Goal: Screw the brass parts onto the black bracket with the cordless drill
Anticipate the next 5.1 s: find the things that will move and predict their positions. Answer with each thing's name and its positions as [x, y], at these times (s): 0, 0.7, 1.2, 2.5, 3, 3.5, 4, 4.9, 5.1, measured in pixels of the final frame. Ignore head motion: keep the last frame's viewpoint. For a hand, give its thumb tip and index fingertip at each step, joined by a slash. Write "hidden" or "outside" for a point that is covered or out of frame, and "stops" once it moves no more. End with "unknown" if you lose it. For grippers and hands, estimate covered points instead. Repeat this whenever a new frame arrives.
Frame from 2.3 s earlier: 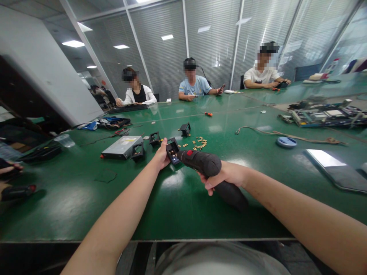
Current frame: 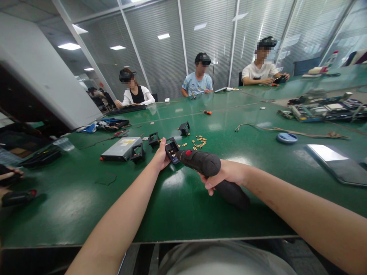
black cordless drill: [210, 166] [209, 166] [209, 165] [214, 161] stops
right hand: [207, 191]/[204, 181] [206, 191]/[205, 181] [207, 189]/[203, 179] [209, 184]/[203, 174] [209, 185]/[203, 174] [209, 185]/[203, 174] [210, 185]/[195, 174] [213, 182]/[196, 169] [211, 183]/[193, 167]

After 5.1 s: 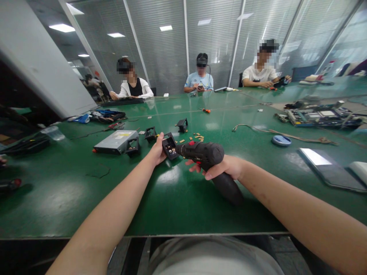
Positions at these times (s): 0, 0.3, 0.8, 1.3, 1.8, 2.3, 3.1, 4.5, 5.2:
right hand: [207, 180]/[190, 163] [209, 176]/[192, 161] [208, 178]/[196, 167] [204, 185]/[196, 172] stops

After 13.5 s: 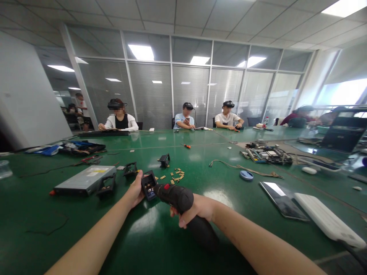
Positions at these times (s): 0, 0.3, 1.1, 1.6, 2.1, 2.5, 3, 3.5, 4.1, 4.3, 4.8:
black cordless drill: [184, 201] [184, 201] [186, 200] [190, 202] [190, 202] [191, 201] [191, 202] [191, 199] [193, 194] stops
right hand: [181, 230]/[174, 215] [181, 231]/[174, 215] [182, 229]/[174, 215] [187, 231]/[180, 217] [187, 231]/[179, 217] [187, 230]/[179, 217] [187, 230]/[179, 217] [189, 227]/[175, 214] [195, 216]/[183, 217] [194, 216]/[182, 217] [192, 218]/[182, 217]

